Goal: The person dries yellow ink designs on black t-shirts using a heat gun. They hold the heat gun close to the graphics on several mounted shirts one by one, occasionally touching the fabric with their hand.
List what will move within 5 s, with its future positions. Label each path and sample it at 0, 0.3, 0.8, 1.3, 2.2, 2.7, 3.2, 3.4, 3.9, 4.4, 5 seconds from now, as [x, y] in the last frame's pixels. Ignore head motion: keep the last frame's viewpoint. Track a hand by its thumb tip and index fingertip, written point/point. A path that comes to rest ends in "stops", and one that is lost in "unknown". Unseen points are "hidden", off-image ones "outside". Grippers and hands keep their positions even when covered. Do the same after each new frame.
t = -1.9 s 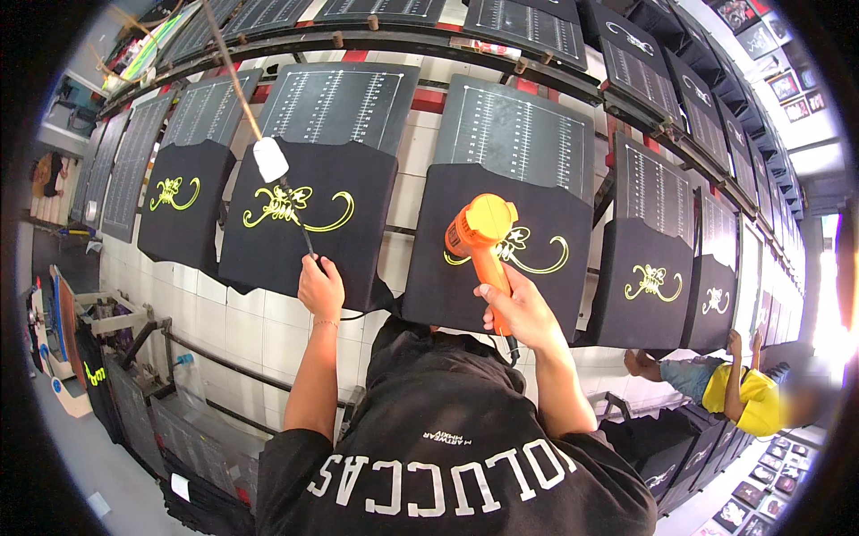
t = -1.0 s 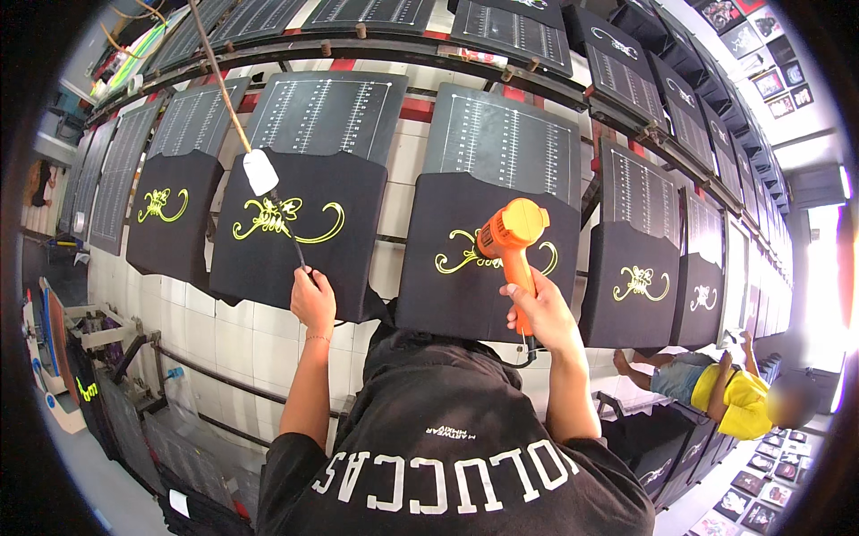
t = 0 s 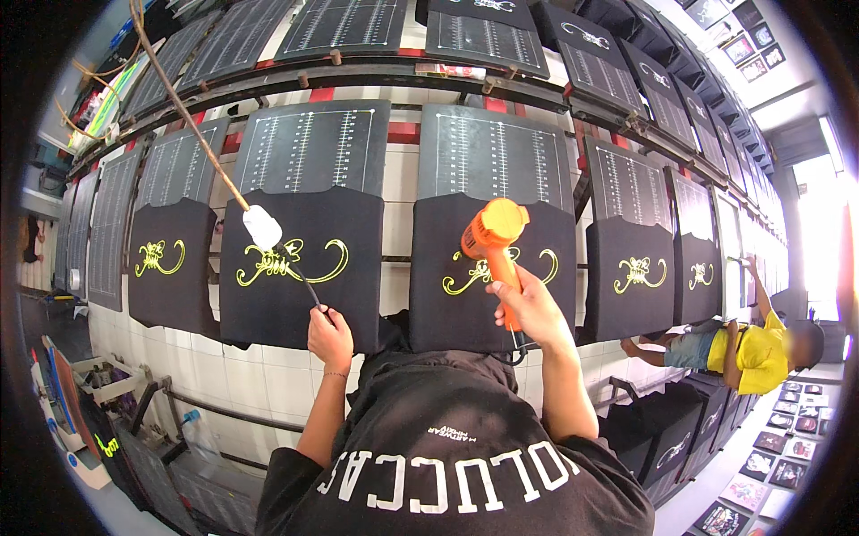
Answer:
orange heat gun: [495, 243] [517, 240] [529, 247] [517, 263] [533, 269] [539, 257] [553, 242] [550, 243] [550, 252] [549, 256] [547, 274]
power cord with white plug: [263, 229] [266, 230] [265, 229] [259, 227] [262, 225] [262, 227] [257, 226] [250, 226] [250, 224] stops
right hand: [494, 285]/[492, 275] [513, 278]/[509, 269] [522, 283]/[519, 275] [512, 305]/[512, 292] [530, 307]/[527, 297] [536, 294]/[533, 282] [550, 277]/[544, 267] [553, 277]/[547, 271] [555, 288]/[547, 281] [556, 292]/[549, 285] [556, 314]/[548, 299]

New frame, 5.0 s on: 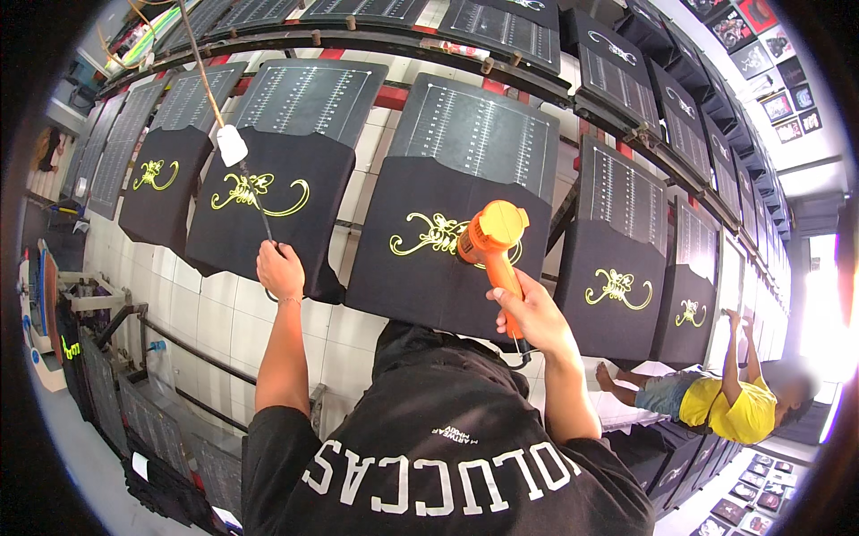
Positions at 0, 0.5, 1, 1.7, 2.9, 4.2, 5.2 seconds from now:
orange heat gun: [494, 247] [509, 257] [536, 261] [553, 240] [553, 251] [635, 294] [633, 298]
power cord with white plug: [232, 147] [229, 148] [228, 149] [229, 149] [226, 156] [430, 197] [503, 187]
left hand: [281, 244]/[276, 246] [281, 245]/[275, 246] [280, 245]/[275, 246] [279, 245]/[273, 246] [278, 247]/[273, 248] [476, 302]/[465, 299] [489, 302]/[482, 302]
right hand: [494, 291]/[492, 276] [509, 301]/[506, 285] [532, 302]/[531, 284] [548, 275]/[545, 264] [542, 288]/[542, 280] [639, 326]/[628, 314] [638, 332]/[628, 317]

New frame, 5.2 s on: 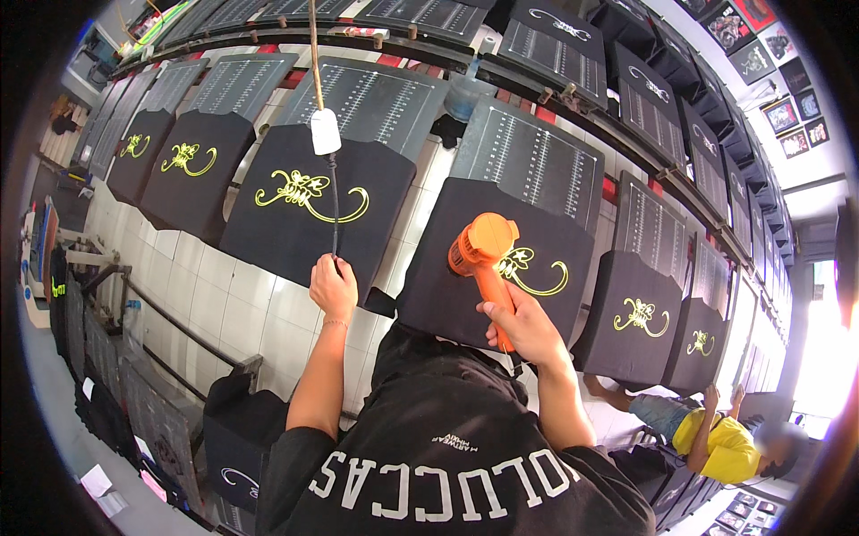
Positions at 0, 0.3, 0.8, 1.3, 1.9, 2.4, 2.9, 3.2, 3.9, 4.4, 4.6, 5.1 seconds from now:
orange heat gun: [485, 259] [494, 265] [529, 246] [501, 229] [514, 249] [532, 258] [542, 265] [533, 235] [550, 247] [543, 267] [551, 273] [563, 254]
left hand: [339, 259]/[335, 259] [338, 259]/[334, 260] [338, 259]/[334, 261] [338, 260]/[333, 261] [338, 260]/[334, 261] [335, 261]/[325, 251] [337, 501]/[379, 480] outside outside outside outside outside
right hand: [485, 303]/[485, 288] [494, 310]/[495, 291] [524, 285]/[522, 271] [501, 271]/[499, 264] [514, 292]/[512, 283] [530, 298]/[526, 286] [539, 303]/[534, 293] [528, 273]/[523, 263] [537, 286]/[534, 280] [532, 309]/[530, 299] [538, 309]/[536, 307] [547, 288]/[544, 282]

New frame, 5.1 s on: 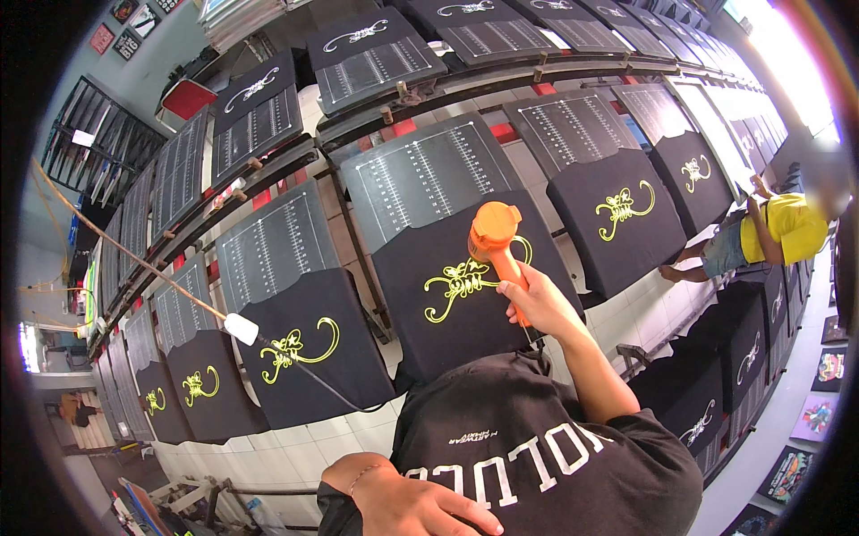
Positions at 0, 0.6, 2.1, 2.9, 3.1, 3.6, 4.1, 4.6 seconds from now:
orange heat gun: [495, 244] [504, 238] [512, 268] [552, 246] [557, 233] [537, 217] [532, 220] [554, 229]
left hand: outside outside [409, 349]/[409, 352] [450, 317]/[421, 301] [451, 318]/[421, 303] [467, 330]/[436, 316] [456, 327]/[424, 316] [457, 327]/[426, 313]
right hand: [503, 285]/[501, 278] [507, 277]/[506, 272] [519, 310]/[517, 294] [567, 281]/[559, 273] [571, 267]/[563, 260] [554, 248]/[545, 242] [550, 252]/[542, 245] [568, 263]/[560, 255]

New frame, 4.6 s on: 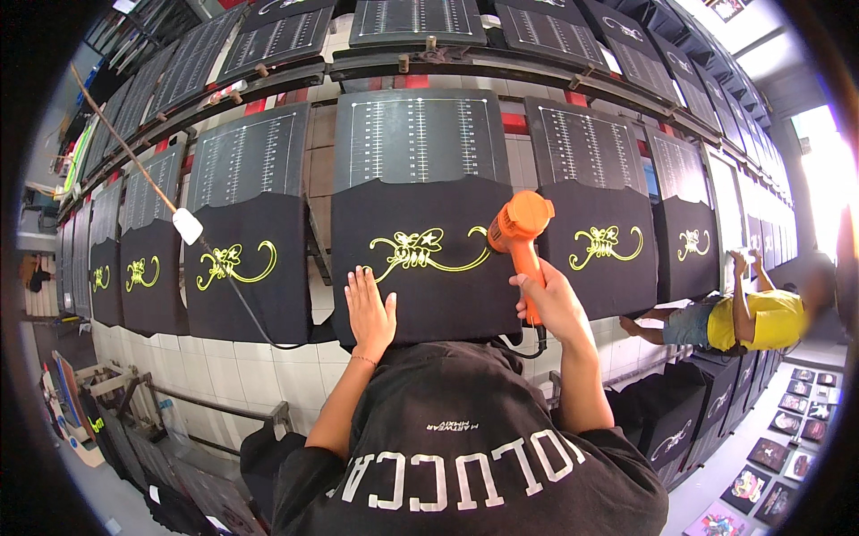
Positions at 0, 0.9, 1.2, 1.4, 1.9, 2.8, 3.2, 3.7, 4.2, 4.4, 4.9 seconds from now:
orange heat gun: [521, 237] [432, 248] [381, 259] [374, 259] [381, 272] [625, 250] [617, 249] [615, 253] [625, 253] [631, 245] [629, 240]
power cord with white plug: [188, 226] [188, 226] [188, 226] [188, 226] [201, 232] [368, 206] [354, 218] [345, 221] [346, 219] [359, 207] [351, 215]
left hand: [392, 295]/[366, 270] [391, 310]/[375, 278] [349, 314]/[333, 287] [264, 302]/[241, 289] [296, 318]/[298, 315] [453, 308]/[441, 307] stops
right hand: [520, 277]/[517, 265] [434, 293]/[435, 280] [391, 306]/[393, 287] [382, 305]/[385, 289] [393, 317]/[397, 298] [636, 282]/[622, 273] [630, 280]/[618, 274] [629, 287]/[618, 280] [637, 287]/[626, 274] [642, 277]/[630, 266] [641, 271]/[629, 261]

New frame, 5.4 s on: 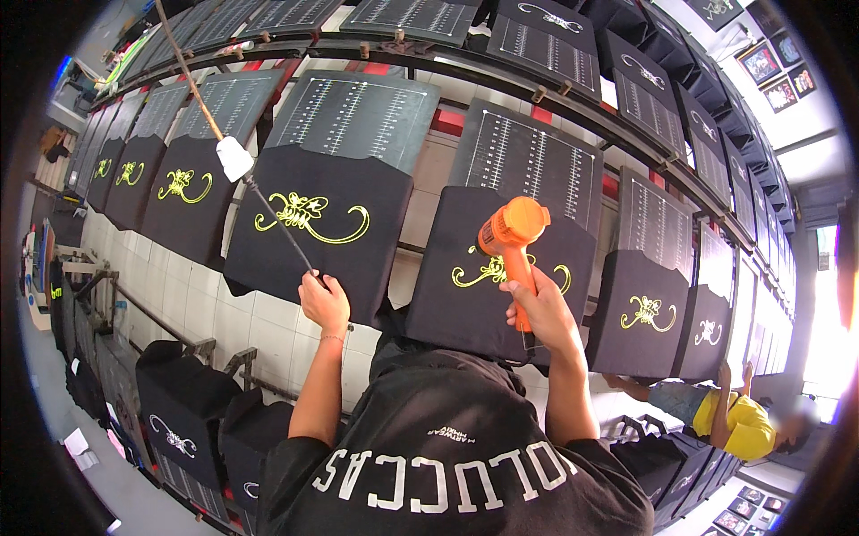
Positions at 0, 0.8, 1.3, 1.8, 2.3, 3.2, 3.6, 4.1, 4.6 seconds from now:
orange heat gun: [513, 243] [528, 264] [530, 241] [535, 265] [547, 263] [554, 267] [559, 251] [570, 254] [564, 266]
left hand: [325, 276]/[317, 273] [325, 276]/[317, 273] [324, 276]/[316, 273] [323, 276]/[315, 274] [323, 277]/[314, 275] [324, 275]/[317, 274] [326, 275]/[317, 276] [346, 278]/[335, 278] [344, 276]/[333, 276]
right hand: [511, 284]/[508, 274] [527, 304]/[525, 293] [527, 280]/[523, 271] [531, 308]/[529, 297] [538, 303]/[537, 293] [543, 303]/[542, 292] [553, 285]/[551, 281] [567, 288]/[561, 278] [568, 305]/[559, 293]

